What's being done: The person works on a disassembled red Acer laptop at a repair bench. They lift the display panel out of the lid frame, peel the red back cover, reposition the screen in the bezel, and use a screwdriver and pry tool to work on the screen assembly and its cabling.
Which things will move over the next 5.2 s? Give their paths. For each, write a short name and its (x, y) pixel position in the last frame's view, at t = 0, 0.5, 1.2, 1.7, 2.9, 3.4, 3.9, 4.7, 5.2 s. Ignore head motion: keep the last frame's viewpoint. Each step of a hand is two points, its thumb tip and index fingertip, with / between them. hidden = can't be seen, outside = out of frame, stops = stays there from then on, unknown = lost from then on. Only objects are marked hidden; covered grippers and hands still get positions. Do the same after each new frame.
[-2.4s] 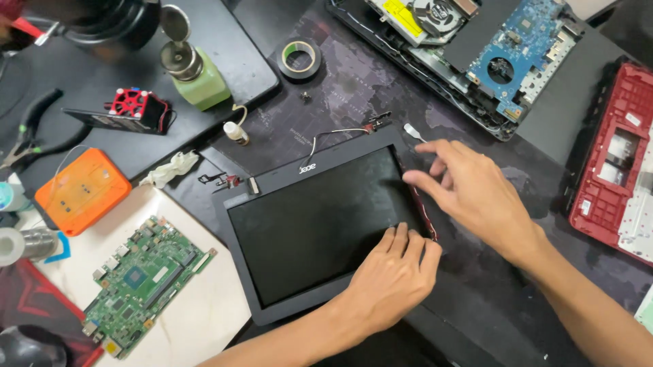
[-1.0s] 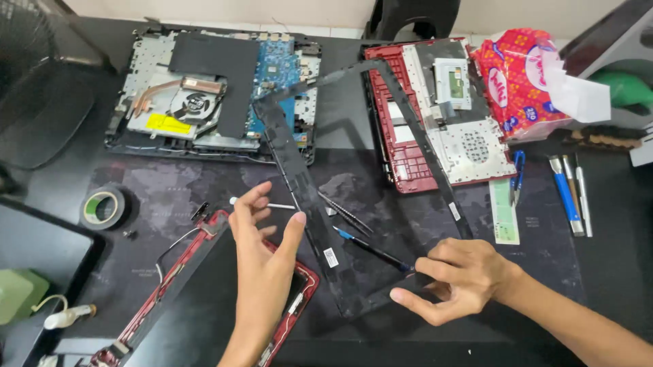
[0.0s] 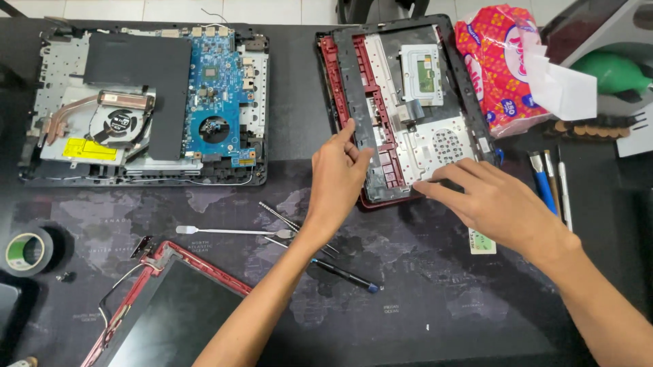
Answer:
black Acer screen bezel: (406, 110) (359, 98) stops
black and blue screwdriver: (335, 270) (335, 270) (305, 252) (361, 217) (356, 120) (375, 134) (368, 144) (359, 159) (372, 158)
left hand: (369, 151)/(350, 119) (339, 176)/(338, 149) (246, 228)/(254, 208) (238, 231)/(247, 208) (230, 254)/(232, 230) (247, 225)/(248, 214) (132, 259)/(143, 264) (114, 271)/(142, 278) (30, 252)/(27, 253)
right hand: (444, 206)/(423, 185) (422, 200)/(414, 182) (312, 265)/(305, 240) (374, 228)/(359, 207) (390, 116)/(401, 99) (394, 118)/(401, 131) unknown

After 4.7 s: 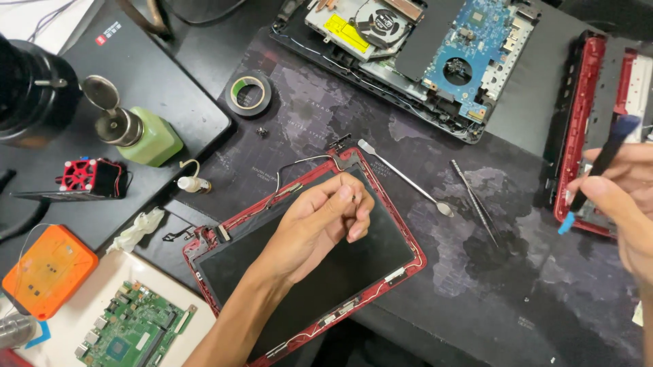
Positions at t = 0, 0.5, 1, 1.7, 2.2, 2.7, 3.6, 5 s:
black and blue screwdriver: (582, 199) (579, 202) (577, 198) (562, 194) (466, 180) (54, 321) (43, 317) (8, 351)
left hand: (347, 186)/(358, 204) (269, 129)/(266, 128) (242, 131)/(246, 125) (229, 154)/(241, 124) (60, 304)/(78, 274) (12, 346)/(31, 308) (80, 314)/(85, 279) (140, 294)/(143, 254)
right hand: (594, 183)/(600, 168) (587, 179)/(585, 170) (582, 180)/(577, 180) (560, 174)/(554, 172) (484, 163)/(471, 165) (81, 304)/(36, 267) (71, 310)/(16, 295) (34, 350)/outside

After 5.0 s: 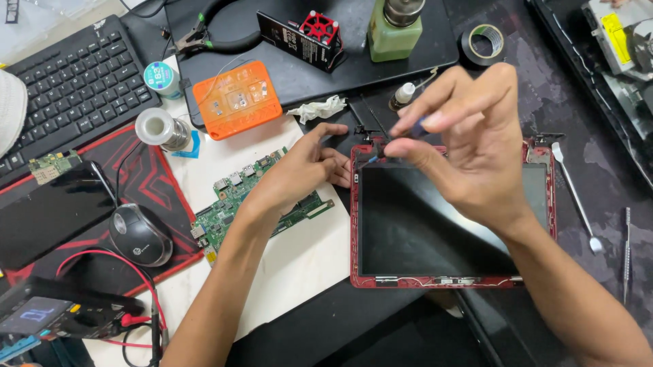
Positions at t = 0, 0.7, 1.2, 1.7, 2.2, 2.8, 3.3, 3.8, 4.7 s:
black and blue screwdriver: (396, 144) (394, 143) (406, 105) (465, 80) (498, 76) outside outside outside outside
left hand: (336, 164)/(347, 132) (338, 166)/(347, 130) (335, 167)/(350, 134) (369, 179)/(369, 164) (398, 160)/(385, 171) (479, 138)/(474, 132) (503, 88)/(512, 73) (569, 106)/(578, 96) outside
right hand: (393, 156)/(439, 111) (396, 152)/(421, 113) (422, 91)/(466, 36) (510, 49)/(538, 14) (564, 43)/(606, 5) outside outside outside outside

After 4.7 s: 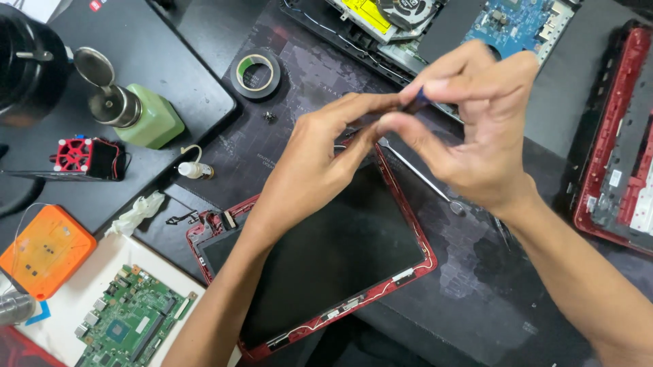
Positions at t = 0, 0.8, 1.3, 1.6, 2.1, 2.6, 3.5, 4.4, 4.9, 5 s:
black and blue screwdriver: (404, 110) (406, 101) (404, 108) (394, 98) (442, 47) (414, 70) (429, 80) (412, 102) stops
left hand: (381, 125)/(394, 98) (397, 124)/(385, 102) (392, 130)/(378, 104) (391, 130)/(370, 103) (335, 163)/(328, 141) (328, 170)/(321, 164) (252, 113)/(256, 101) (388, 132)/(396, 108) (396, 129)/(398, 107) (397, 130)/(398, 107)
right hand: (397, 115)/(459, 69) (402, 110)/(440, 68) (391, 131)/(433, 84) (386, 124)/(419, 67) (479, 17)/outside (451, 38)/outside (459, 67)/(521, 14) (401, 123)/(450, 63) (403, 120)/(452, 67) (405, 119)/(457, 68)

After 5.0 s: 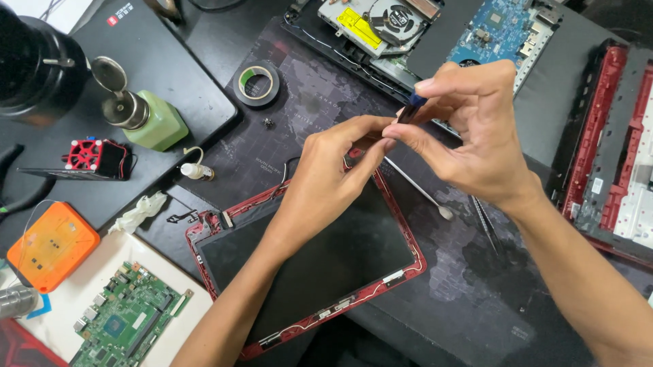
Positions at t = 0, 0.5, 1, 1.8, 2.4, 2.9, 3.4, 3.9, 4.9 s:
black and blue screwdriver: (404, 115) (402, 126) (408, 128) (413, 133) (420, 104) (467, 68) (464, 67) (449, 81) (376, 132)
left hand: (389, 142)/(391, 122) (387, 153)/(386, 140) (386, 154)/(393, 140) (407, 159)/(390, 137) (381, 141)/(376, 113) (356, 168)/(358, 153) (371, 169)/(361, 160) (269, 118)/(265, 108) (353, 150)/(352, 137)
right hand: (397, 133)/(439, 88) (399, 149)/(425, 105) (397, 141)/(429, 110) (403, 161)/(433, 121) (443, 87)/(427, 58) (535, 19)/(524, 15) (536, 18)/(524, 16) (523, 35)/(523, 26) (385, 128)/(396, 98)

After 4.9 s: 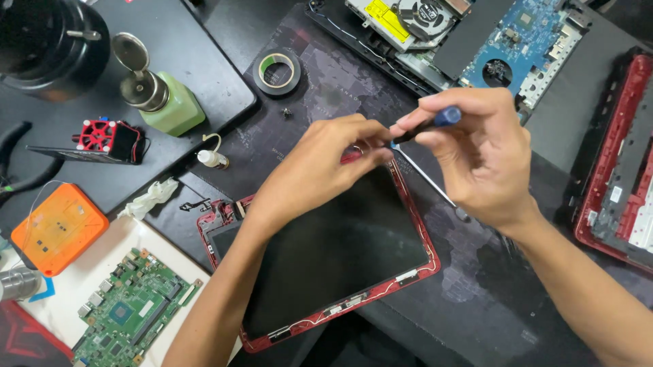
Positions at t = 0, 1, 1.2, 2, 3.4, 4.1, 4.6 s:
black and blue screwdriver: (413, 133) (409, 106) (401, 122) (403, 117) (465, 46) (410, 118) (432, 96)
metal display hinge: (377, 137) (377, 137) (377, 137) (377, 137) (377, 137) (377, 137) (376, 109)
left hand: (383, 149)/(381, 135) (397, 138)/(397, 111) (396, 139)/(394, 113) (403, 143)/(386, 118) (367, 130)/(354, 125) (295, 122)/(289, 97) (367, 120)/(352, 114)
right hand: (423, 129)/(439, 98) (402, 116)/(449, 82) (407, 125)/(437, 89) (412, 119)/(451, 79) (524, 19)/outside (385, 126)/(386, 104) (397, 104)/(405, 93)

